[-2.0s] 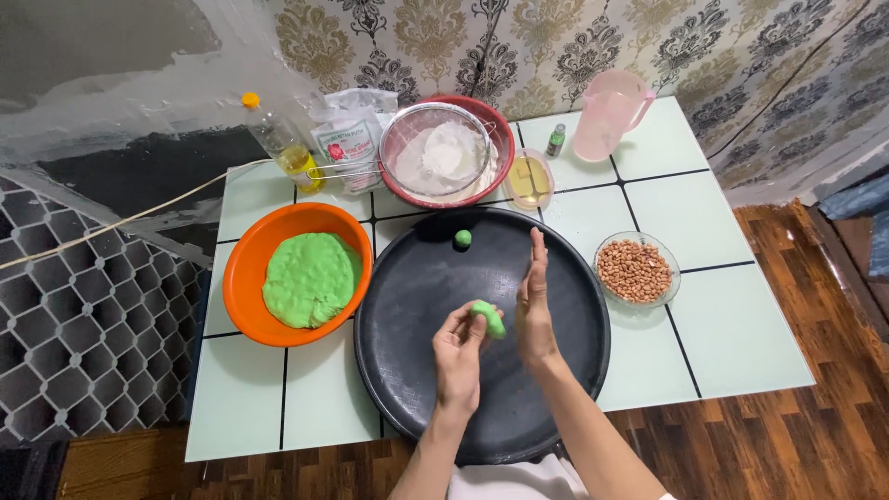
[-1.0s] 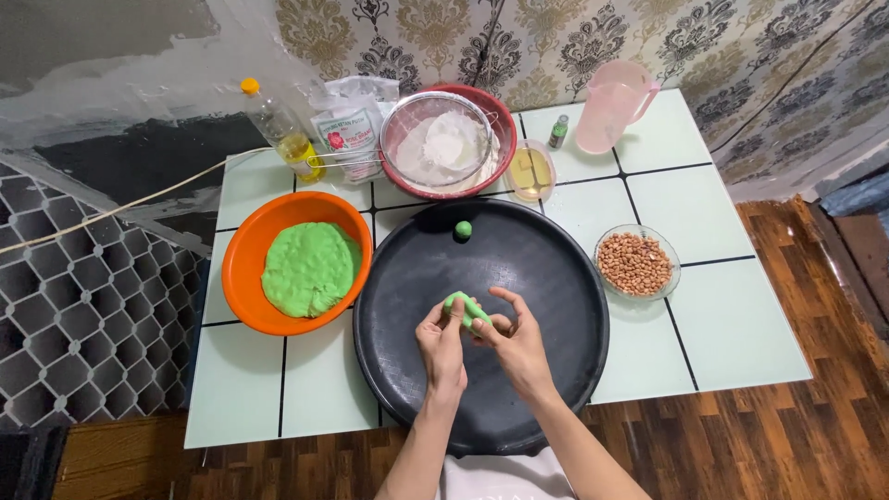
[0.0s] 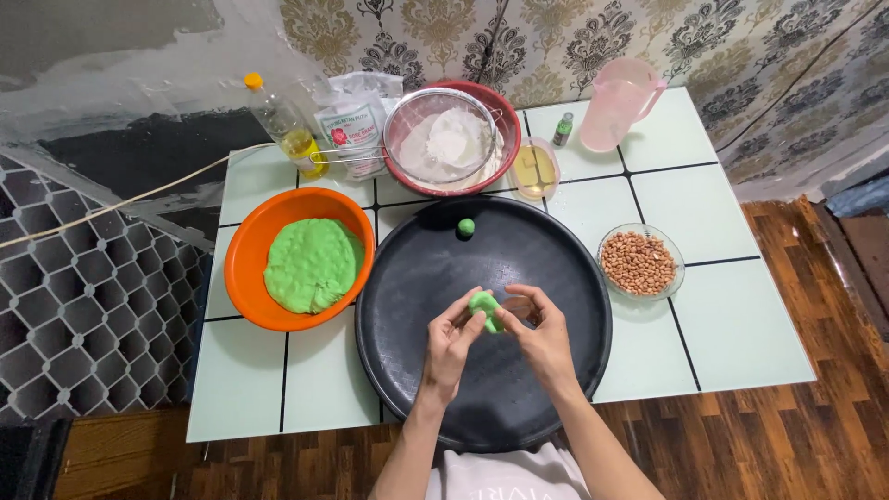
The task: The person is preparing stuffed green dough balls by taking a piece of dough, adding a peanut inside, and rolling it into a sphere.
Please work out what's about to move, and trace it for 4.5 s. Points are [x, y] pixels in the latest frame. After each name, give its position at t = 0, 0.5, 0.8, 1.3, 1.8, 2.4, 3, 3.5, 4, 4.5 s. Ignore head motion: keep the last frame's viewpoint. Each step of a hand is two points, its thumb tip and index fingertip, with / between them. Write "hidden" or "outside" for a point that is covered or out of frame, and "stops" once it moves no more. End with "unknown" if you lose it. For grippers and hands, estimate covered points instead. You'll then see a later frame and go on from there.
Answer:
piece of green dough: [486, 311] [479, 305] [480, 313] [476, 306] [476, 310] [478, 305] [459, 326] [474, 330] [508, 311] [496, 313]
left hand: [487, 313]/[481, 286] [484, 306]/[479, 291] [471, 303]/[485, 301] [477, 300]/[486, 297] [475, 300]/[484, 297] [462, 292]/[486, 285] [430, 285]/[457, 328] [479, 306]/[463, 279] [464, 301]/[492, 284] [512, 315]/[497, 283]
right hand: [496, 313]/[504, 288] [516, 316]/[518, 284] [487, 323]/[500, 290] [488, 315]/[496, 291] [490, 318]/[501, 287] [503, 341]/[480, 320] [513, 331]/[513, 307] [487, 329]/[492, 303] [507, 318]/[522, 279] [492, 323]/[498, 282]

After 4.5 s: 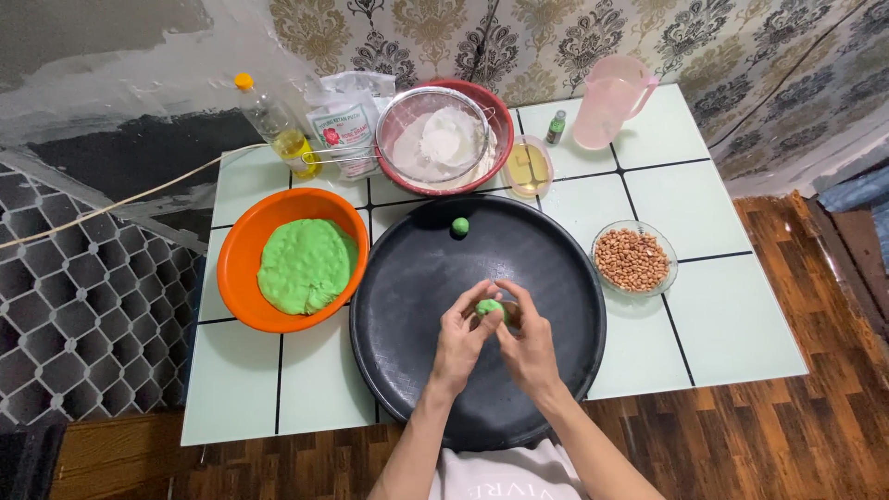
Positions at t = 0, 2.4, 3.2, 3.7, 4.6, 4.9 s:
piece of green dough: [490, 311] [493, 338] [478, 332] [487, 348] [484, 342] [480, 332]
left hand: [506, 312]/[491, 281] [431, 323]/[465, 248] [404, 292]/[473, 250] [408, 287]/[502, 248] [456, 279]/[497, 261] [418, 282]/[477, 244]
right hand: [487, 321]/[492, 280] [519, 309]/[525, 243] [521, 288]/[515, 226] [464, 279]/[486, 219] [476, 278]/[471, 251] [524, 291]/[506, 236]

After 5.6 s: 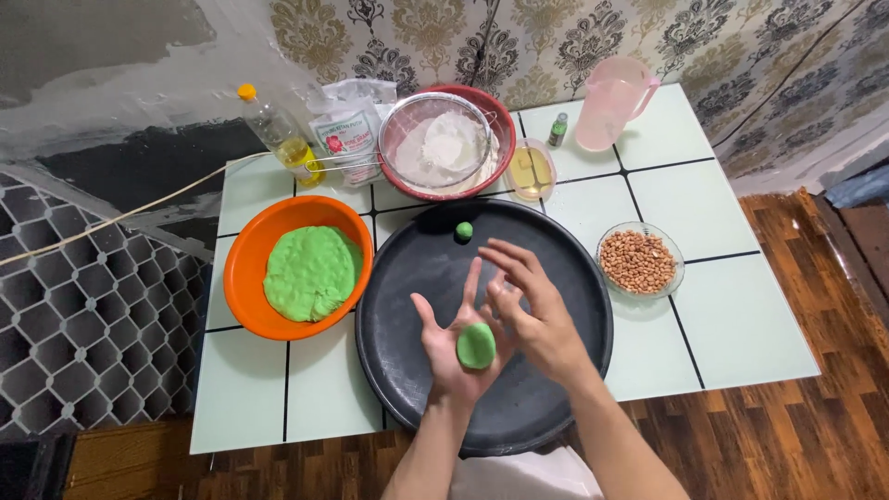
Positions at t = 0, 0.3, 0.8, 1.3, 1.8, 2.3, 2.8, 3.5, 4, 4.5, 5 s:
piece of green dough: [475, 346] [469, 344] [498, 314] [485, 313] [490, 317] [493, 325] [494, 314] [499, 298] [495, 306] [498, 301] [460, 321]
left hand: [410, 294]/[478, 258] [406, 284]/[475, 260] [470, 307]/[492, 290] [485, 311]/[481, 299] [490, 311]/[487, 299] [498, 336]/[486, 299] [492, 306]/[481, 288] [517, 308]/[509, 293] [498, 305]/[506, 300] [463, 289]/[481, 286] [389, 293]/[448, 246]
right hand: [490, 289]/[477, 252] [473, 356]/[466, 326] [491, 318]/[496, 291] [488, 321]/[505, 283] [492, 312]/[504, 284] [488, 318]/[499, 287] [489, 321]/[504, 283] [507, 293]/[520, 271] [497, 308]/[509, 276] [508, 301]/[521, 274] [488, 337]/[521, 291]

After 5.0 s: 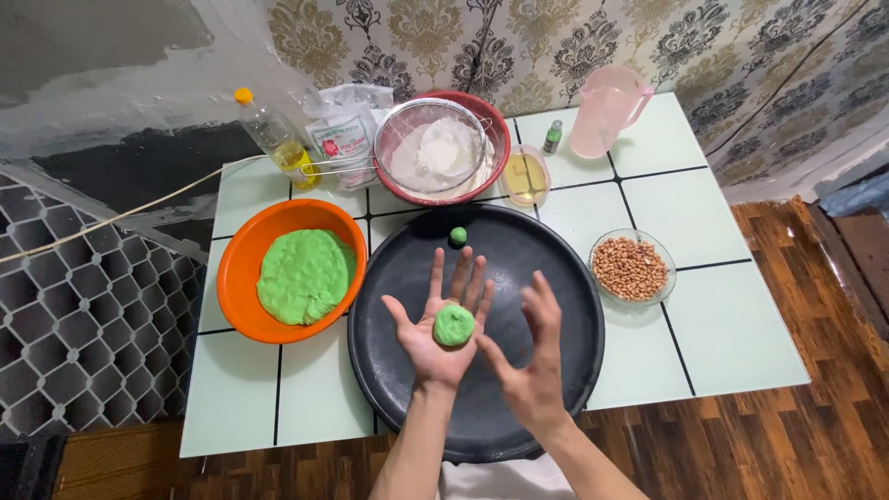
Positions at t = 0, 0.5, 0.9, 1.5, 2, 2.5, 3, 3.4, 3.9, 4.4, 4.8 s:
piece of green dough: [453, 325] [474, 338] [469, 335] [473, 333] [450, 332] [453, 347] [468, 338] [461, 339] [452, 331] [470, 303] [476, 316]
left hand: [382, 296]/[443, 250] [394, 307]/[457, 253] [392, 302]/[454, 251] [380, 302]/[436, 255] [383, 307]/[430, 270] [405, 313]/[443, 284] [423, 307]/[460, 283] [415, 307]/[452, 283] [403, 297]/[442, 272] [403, 278]/[455, 241] [403, 287]/[461, 244]
right hand: [480, 342]/[513, 296] [467, 334]/[494, 277] [483, 327]/[493, 280] [470, 332]/[502, 273] [479, 310]/[477, 312] [546, 202]/[553, 203] [522, 180]/[569, 170] [532, 167]/[576, 166] [535, 148]/[561, 152] [484, 300]/[497, 282] [468, 311]/[494, 276]

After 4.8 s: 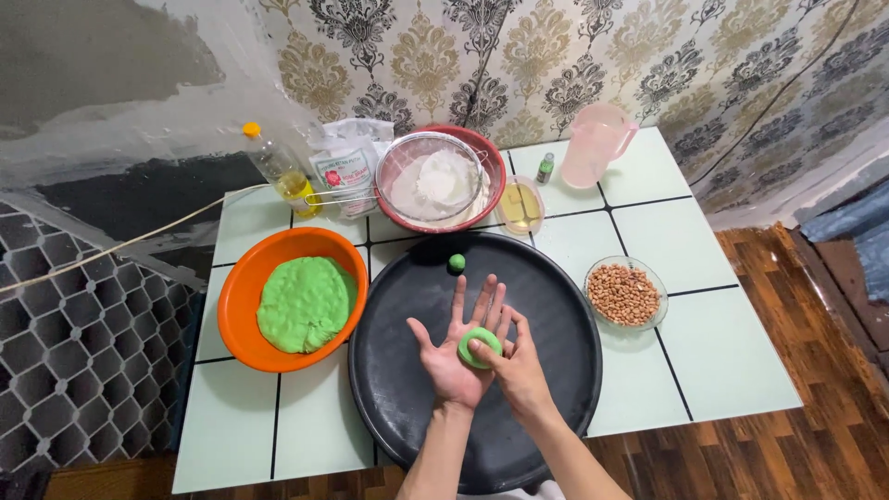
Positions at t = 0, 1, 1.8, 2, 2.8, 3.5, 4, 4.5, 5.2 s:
piece of green dough: [479, 347] [460, 360] [454, 361] [449, 358] [437, 356] [449, 377] [454, 378] [445, 375] [460, 352]
left hand: [408, 319]/[463, 276] [384, 327]/[448, 282] [377, 329]/[435, 281] [366, 330]/[426, 283] [372, 327]/[424, 284] [370, 343]/[431, 288] [377, 345]/[439, 289] [368, 344]/[427, 290] [384, 328]/[433, 297]
right hand: [472, 343]/[495, 307] [438, 353]/[461, 313] [442, 364]/[463, 305] [466, 353]/[474, 307] [442, 396]/[441, 358] [435, 384]/[473, 310] [441, 373]/[472, 310] [447, 364]/[476, 311] [459, 372]/[468, 336]

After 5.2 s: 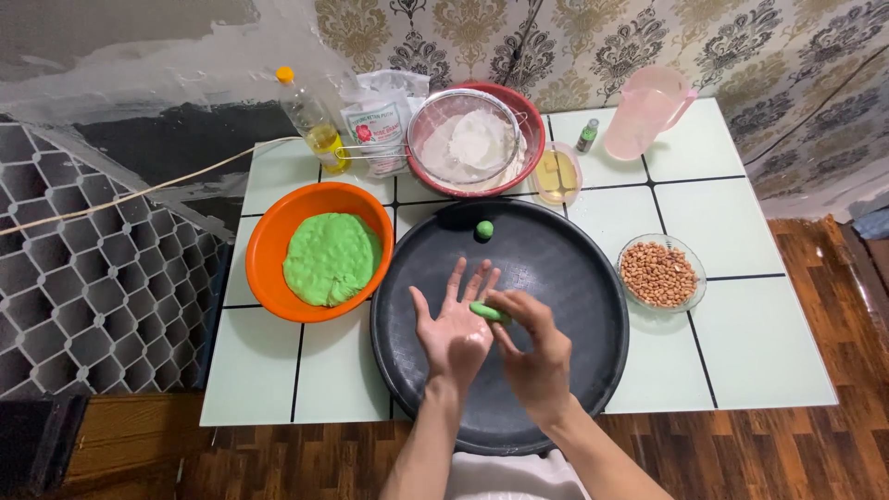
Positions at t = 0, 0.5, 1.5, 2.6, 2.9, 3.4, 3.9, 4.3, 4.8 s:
piece of green dough: [489, 312] [477, 329] [469, 331] [506, 309] [510, 318] [505, 313] [509, 317] [516, 318] [507, 322]
left hand: [411, 283]/[462, 256] [398, 298]/[472, 251] [388, 300]/[458, 248] [510, 314]/[502, 293] [522, 313]/[510, 300] [518, 316]/[502, 296] [506, 300]/[504, 300] [524, 329]/[506, 302] [495, 300]/[497, 306]
right hand: [486, 332]/[500, 296] [472, 323]/[508, 265] [474, 324]/[520, 270] [515, 313]/[531, 272] [513, 320]/[525, 277] [511, 319]/[522, 279] [512, 323]/[524, 280] [517, 321]/[534, 276] [510, 326]/[517, 285]

